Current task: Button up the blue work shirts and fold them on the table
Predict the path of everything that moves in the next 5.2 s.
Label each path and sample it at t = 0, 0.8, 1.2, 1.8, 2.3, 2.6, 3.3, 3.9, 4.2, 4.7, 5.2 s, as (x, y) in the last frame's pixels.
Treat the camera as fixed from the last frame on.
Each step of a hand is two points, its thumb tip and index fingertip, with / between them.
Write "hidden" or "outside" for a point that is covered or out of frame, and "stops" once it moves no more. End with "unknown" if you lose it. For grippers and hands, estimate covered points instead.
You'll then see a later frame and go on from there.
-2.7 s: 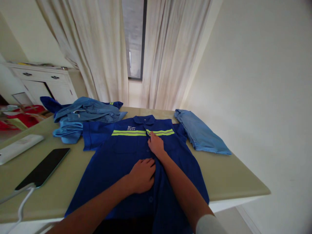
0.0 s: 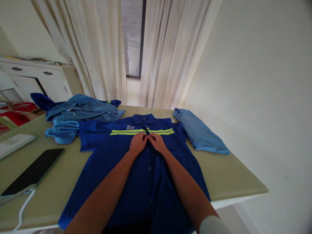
dark blue work shirt with reflective stripe: (150, 160) (149, 159) (149, 160) (148, 154) (147, 150) (146, 151) (146, 150) (146, 150) (146, 151) (145, 144) (145, 142)
left hand: (146, 136)/(146, 137) (145, 138)/(147, 138) (146, 138)/(147, 137) (147, 136)/(147, 132) (145, 142)/(146, 142) (145, 144)/(146, 144) (143, 143)/(146, 140) (145, 144)/(147, 142) (146, 144)/(146, 145) (144, 137)/(146, 134) (141, 142)/(143, 139)
right hand: (148, 137)/(147, 138) (148, 138)/(147, 138) (148, 137)/(148, 138) (152, 148)/(150, 141) (150, 143)/(150, 142) (149, 144)/(148, 143) (147, 144)/(146, 143) (148, 142)/(147, 143) (148, 142)/(147, 143) (140, 152)/(145, 147) (147, 146)/(146, 145)

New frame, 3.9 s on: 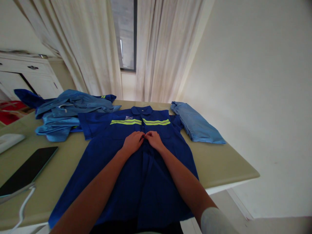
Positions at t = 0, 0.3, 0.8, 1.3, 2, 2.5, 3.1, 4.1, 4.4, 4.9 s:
dark blue work shirt with reflective stripe: (144, 144) (144, 144) (142, 138) (142, 136) (144, 135) (144, 135) (143, 135) (144, 135) (144, 133) (143, 130)
left hand: (142, 138)/(145, 136) (144, 138)/(144, 139) (142, 132)/(144, 128) (139, 136)/(140, 133) (142, 144)/(144, 144) (143, 142)/(144, 143) (141, 141)/(144, 140) (144, 143)/(144, 141) (143, 136)/(146, 131) (141, 135)/(144, 132)
right hand: (145, 136)/(145, 137) (145, 136)/(145, 137) (138, 146)/(143, 141) (145, 140)/(144, 139) (148, 141)/(149, 140) (146, 142)/(145, 143) (144, 143)/(143, 143) (145, 140)/(145, 141) (143, 142)/(144, 139) (148, 143)/(149, 143)

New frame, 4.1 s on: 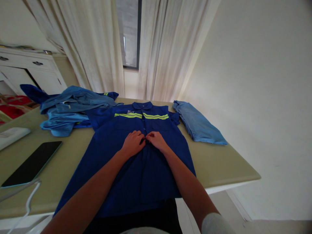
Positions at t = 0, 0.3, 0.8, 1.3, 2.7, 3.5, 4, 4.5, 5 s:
left hand: (145, 141)/(145, 139) (144, 135)/(147, 129) (142, 133)/(145, 130) (144, 149)/(144, 148) (145, 149)/(146, 148) (146, 148)/(146, 148) (146, 150)/(146, 149) (143, 149)/(145, 145) (146, 147)/(147, 145)
right hand: (146, 138)/(146, 139) (144, 140)/(146, 137) (149, 141)/(150, 141) (148, 147)/(148, 146) (151, 146)/(151, 147) (150, 147)/(150, 147) (149, 148)/(150, 148) (149, 147)/(148, 150) (147, 151)/(148, 149)

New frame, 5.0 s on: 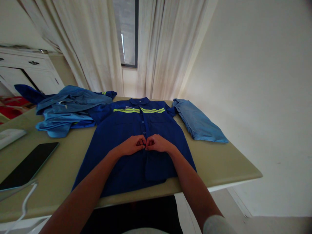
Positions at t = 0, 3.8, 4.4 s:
right hand: (146, 150)/(147, 149) (136, 198)/(135, 181) (147, 170)/(146, 161)

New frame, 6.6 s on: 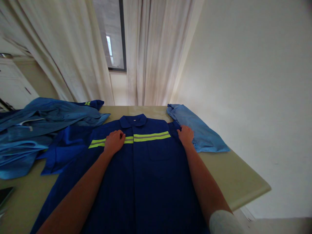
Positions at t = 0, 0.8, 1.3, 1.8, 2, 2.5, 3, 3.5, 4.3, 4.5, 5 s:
left hand: (124, 135)/(122, 137) (124, 135)/(122, 137) (124, 135)/(122, 137) (124, 135)/(122, 137) (124, 135)/(122, 137) (124, 135)/(122, 137) (124, 135)/(122, 137) (124, 135)/(122, 137) (122, 134)/(121, 135) (115, 131)/(112, 126) (101, 127)/(102, 125)
right hand: (179, 129)/(180, 127) (166, 132)/(164, 121) (173, 128)/(182, 126) (187, 124)/(188, 125) unknown

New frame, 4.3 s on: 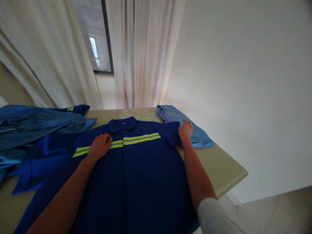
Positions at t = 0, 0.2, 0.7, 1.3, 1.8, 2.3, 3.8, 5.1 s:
dark blue work shirt with reflective stripe: (124, 170) (125, 170) (126, 173) (126, 175) (124, 179) (124, 182) (126, 180) (125, 179)
left hand: (110, 138)/(109, 139) (103, 135)/(99, 131) (87, 133)/(88, 130) (88, 135)/(89, 129) (82, 137)/(84, 132) (75, 145)/(80, 141) (86, 165)/(89, 155) (32, 142)/(38, 142)
right hand: (182, 126)/(183, 120) (168, 119)/(168, 114) (150, 125)/(152, 122) (149, 124)/(147, 122) (157, 131)/(156, 129) (163, 130)/(161, 127) (105, 149)/(102, 139) (91, 154)/(84, 142)

